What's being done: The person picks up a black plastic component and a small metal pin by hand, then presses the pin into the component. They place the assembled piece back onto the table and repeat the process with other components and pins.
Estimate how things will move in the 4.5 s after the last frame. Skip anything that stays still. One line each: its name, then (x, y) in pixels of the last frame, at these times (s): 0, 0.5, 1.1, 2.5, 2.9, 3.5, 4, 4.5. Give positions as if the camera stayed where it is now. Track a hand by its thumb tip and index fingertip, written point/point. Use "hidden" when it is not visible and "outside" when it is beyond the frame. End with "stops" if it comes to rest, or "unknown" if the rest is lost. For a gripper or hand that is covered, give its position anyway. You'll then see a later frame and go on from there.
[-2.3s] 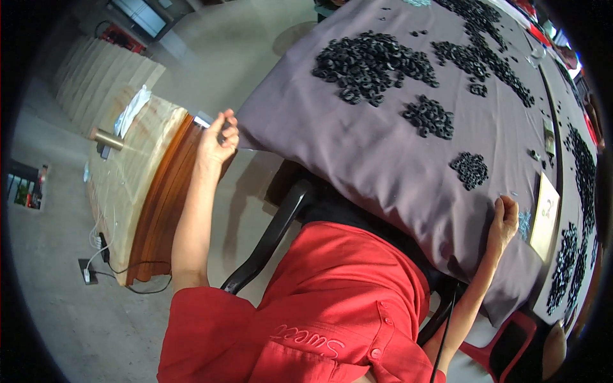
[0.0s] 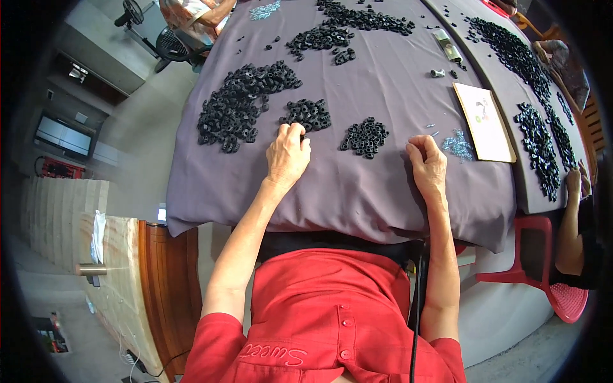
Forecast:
black plastic housing: hidden (341, 155) (354, 155) (346, 164) (352, 164) stops
small metal pin: hidden hidden (364, 168) (348, 161) hidden hidden hidden hidden
left hand: (307, 141)/(301, 133) (344, 160)/(343, 149) (354, 159)/(356, 147) (339, 161)/(340, 157) (344, 162)/(344, 157) stops
right hand: (411, 146)/(414, 144) (395, 153)/(397, 148) (370, 167)/(370, 163) (386, 157)/(388, 151) (372, 161)/(375, 157) (376, 162)/(378, 159) (375, 164)/(376, 159) (373, 167)/(374, 162)

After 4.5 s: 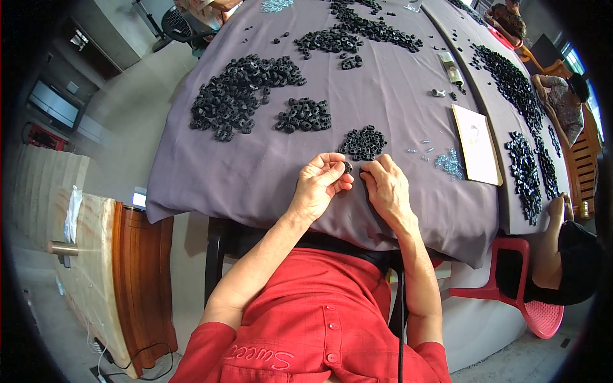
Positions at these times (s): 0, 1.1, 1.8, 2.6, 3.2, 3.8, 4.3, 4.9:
small black plastic ring: (361, 169) (352, 176) (353, 177) (348, 173) stops
right hand: (367, 174)/(368, 169) (357, 178)/(359, 175) (357, 179)/(362, 176) (355, 175)/(357, 172) (354, 177)/(357, 174) (356, 174)/(360, 175) (356, 172)/(358, 174) (353, 175)/(356, 177)

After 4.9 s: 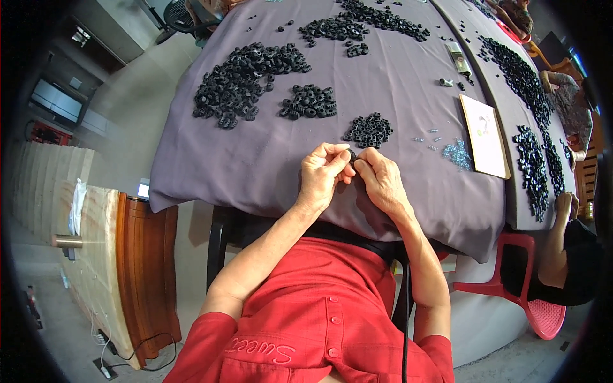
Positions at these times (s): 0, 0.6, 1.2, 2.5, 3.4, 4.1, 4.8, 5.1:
black plastic housing: hidden hidden hidden hidden hidden (291, 109) (329, 133) (357, 154)
small metal pin: hidden hidden hidden hidden hidden hidden (386, 145) (364, 152)
left hand: (345, 152)/(347, 149) (350, 158)/(350, 155) (344, 149)/(343, 143) (347, 158)/(350, 154) (338, 149)/(346, 150) (292, 113)/(286, 107) (327, 137)/(329, 130) (354, 156)/(358, 150)
right hand: (359, 163)/(362, 165) (360, 163)/(362, 169) (353, 174)/(364, 167) (408, 149)/(409, 141) (401, 147)/(403, 145) (395, 149)/(398, 148) (389, 150)/(390, 144) (370, 156)/(370, 149)

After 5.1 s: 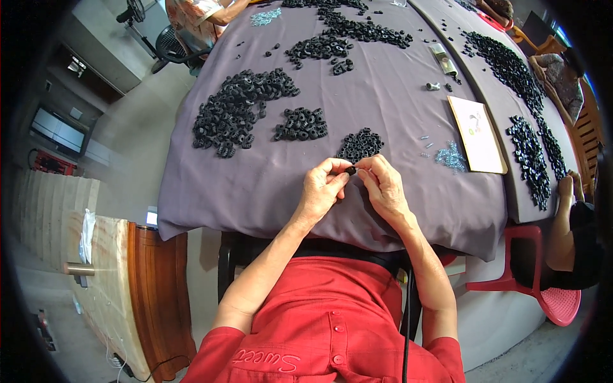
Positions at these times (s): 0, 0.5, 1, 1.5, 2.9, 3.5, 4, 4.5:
left hand: (349, 174)/(352, 167) (347, 173)/(353, 169) (347, 173)/(355, 170) (349, 168)/(354, 167) (335, 164)/(340, 159) (343, 166)/(348, 165) (333, 162)/(340, 162) (337, 164)/(343, 164)
right hand: (363, 171)/(362, 165) (362, 174)/(360, 170) (356, 180)/(366, 176) (365, 168)/(369, 165) (361, 176)/(364, 171) (355, 179)/(354, 171) (372, 168)/(370, 160) (374, 170)/(375, 164)

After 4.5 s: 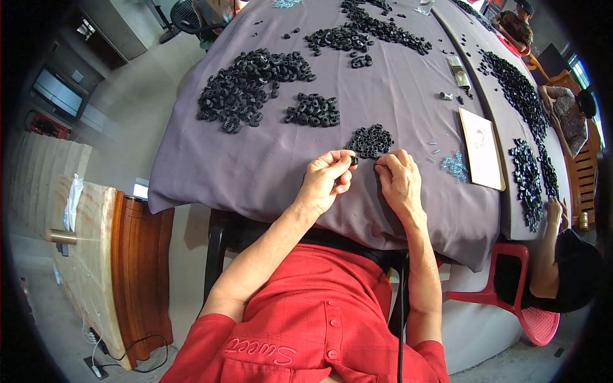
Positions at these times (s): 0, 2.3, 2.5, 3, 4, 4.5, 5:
black plastic housing: (353, 161) (356, 167) (357, 167) (358, 169) (357, 176) (362, 174) (351, 171)
small black plastic ring: (376, 163) (358, 170) (359, 170) (359, 171) hidden hidden hidden
left hand: (346, 155)/(352, 156) (351, 160)/(355, 158) (352, 162)/(355, 160) (356, 165)/(358, 162) (353, 164)/(359, 156) (355, 164)/(355, 157) (345, 159)/(353, 158)
right hand: (381, 166)/(382, 161) (362, 170)/(366, 171) (362, 171)/(366, 173) (361, 173)/(366, 173) (346, 188)/(353, 167) (348, 181)/(354, 166) (426, 159)/(428, 155)

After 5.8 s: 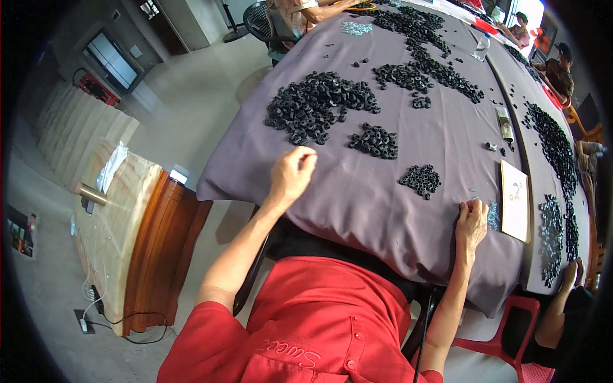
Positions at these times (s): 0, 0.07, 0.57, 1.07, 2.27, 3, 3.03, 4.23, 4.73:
black plastic housing: (341, 177) (337, 175) (302, 161) stops
left hand: (314, 160)/(313, 156) (303, 162)/(301, 155) (304, 171)/(302, 150) (354, 149)/(354, 138) (400, 195)/(406, 186) (401, 199)/(403, 193) stops

